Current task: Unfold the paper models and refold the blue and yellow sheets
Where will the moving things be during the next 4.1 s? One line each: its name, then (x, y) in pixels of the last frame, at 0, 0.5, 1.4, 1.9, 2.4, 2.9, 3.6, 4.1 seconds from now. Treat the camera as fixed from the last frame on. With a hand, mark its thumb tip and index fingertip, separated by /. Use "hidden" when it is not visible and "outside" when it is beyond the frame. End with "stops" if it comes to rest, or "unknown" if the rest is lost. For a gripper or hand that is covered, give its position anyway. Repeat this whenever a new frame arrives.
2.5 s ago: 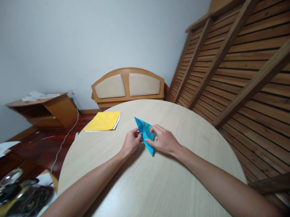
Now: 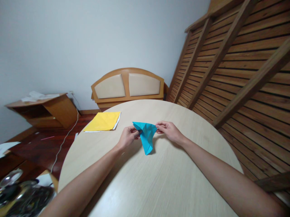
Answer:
blue folded paper: (146, 134) (146, 133) (144, 128) (144, 127) (144, 126) (144, 126) (146, 128) (147, 126)
left hand: (143, 131)/(142, 132) (143, 130)/(141, 130) (140, 127)/(141, 127) (140, 126)/(140, 124) (140, 126)/(141, 124) (139, 125)/(140, 124) (141, 126)/(142, 124) (139, 124)/(137, 120)
right hand: (155, 126)/(154, 127) (155, 128)/(153, 128) (153, 127)/(153, 127) (153, 129)/(151, 125) (154, 127)/(153, 126) (152, 131)/(150, 124) (152, 135)/(149, 123) (156, 125)/(154, 122)

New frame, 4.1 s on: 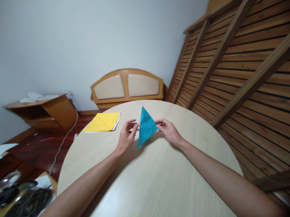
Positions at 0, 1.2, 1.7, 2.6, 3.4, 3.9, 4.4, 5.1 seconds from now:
blue folded paper: (147, 127) (144, 129) (144, 135) (143, 133) (140, 129) (139, 130) (141, 131) (146, 134)
left hand: (138, 125)/(136, 120) (140, 130)/(143, 130) (137, 132)/(140, 127) (139, 133)/(142, 132) (141, 129)/(141, 126) (145, 132)/(145, 130) (140, 130)/(139, 131) (139, 135)/(144, 126)
right hand: (155, 126)/(154, 123) (146, 135)/(149, 126) (150, 137)/(149, 138) (153, 127)/(150, 129) (151, 132)/(146, 124) (153, 129)/(148, 125) (153, 127)/(150, 126) (150, 130)/(148, 127)

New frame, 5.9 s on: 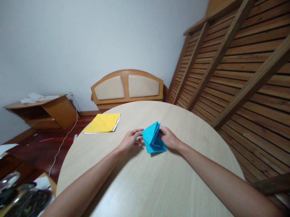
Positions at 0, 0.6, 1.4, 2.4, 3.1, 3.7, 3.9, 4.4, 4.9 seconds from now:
blue folded paper: (153, 138) (153, 137) (149, 130) (154, 131) (153, 132) (147, 130) (148, 133) (150, 139) (151, 150)
left hand: (143, 131)/(145, 130) (145, 133)/(144, 135) (140, 128)/(140, 130) (143, 128)/(144, 129) (141, 126)/(141, 129) (136, 124)/(136, 127) (138, 126)/(137, 128) (145, 132)/(143, 135) (148, 134)/(146, 142)
right hand: (152, 133)/(150, 134) (154, 131)/(151, 133) (148, 131)/(149, 133) (150, 136)/(151, 136) (148, 141)/(155, 142) (152, 128)/(156, 120) (150, 132)/(152, 123) (150, 131)/(151, 127) (148, 135)/(148, 139)

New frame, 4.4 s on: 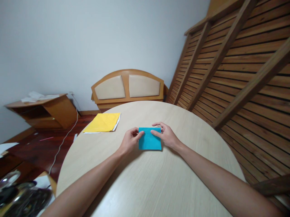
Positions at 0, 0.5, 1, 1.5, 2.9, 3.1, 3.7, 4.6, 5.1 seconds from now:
blue folded paper: (150, 139) (151, 150) (152, 150) (155, 145) (149, 137) (149, 138) (148, 142) (148, 139) (146, 140)
left hand: (146, 132)/(143, 135) (148, 134)/(146, 142) (148, 135)/(146, 142) (148, 135)/(145, 143) (143, 131)/(141, 136) (142, 132)/(140, 137) (141, 135)/(141, 136) (141, 141)/(144, 134) (139, 148)/(141, 141)
right hand: (150, 132)/(151, 127) (148, 135)/(148, 139) (149, 133)/(149, 135) (153, 126)/(153, 129) (150, 135)/(153, 136) (151, 135)/(155, 138) (146, 146)/(142, 134) (148, 152)/(145, 135) (150, 154)/(146, 138)

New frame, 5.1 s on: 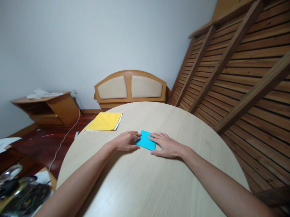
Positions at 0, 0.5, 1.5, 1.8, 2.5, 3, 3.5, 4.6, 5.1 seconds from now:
left hand: (140, 148)/(142, 141) (138, 148)/(141, 143) (143, 142)/(146, 139) (144, 144)/(146, 140) (144, 144)/(146, 141) (144, 144)/(146, 141) (144, 145)/(145, 142) (144, 147)/(145, 145) (144, 143)/(144, 144)
right hand: (151, 154)/(147, 138) (151, 153)/(148, 140) (154, 149)/(149, 140) (153, 149)/(149, 142) (150, 148)/(148, 145) (150, 149)/(148, 144) (149, 144)/(147, 144) (151, 149)/(147, 148) (149, 142)/(148, 141)

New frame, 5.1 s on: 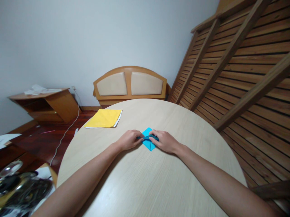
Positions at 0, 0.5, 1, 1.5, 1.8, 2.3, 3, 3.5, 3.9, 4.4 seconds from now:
left hand: (144, 140)/(144, 141) (144, 136)/(144, 136) (144, 136)/(146, 133) (144, 137)/(144, 136) (143, 136)/(146, 132) (142, 140)/(148, 133) (144, 146)/(144, 146) (144, 145)/(145, 143) stops
right hand: (149, 139)/(149, 138) (151, 134)/(152, 135) (153, 135)/(150, 130) (146, 142)/(144, 136) (144, 148)/(144, 135) (148, 151)/(145, 135) (152, 152)/(148, 134) (153, 152)/(148, 134) (155, 154)/(149, 135) (158, 153)/(151, 136)

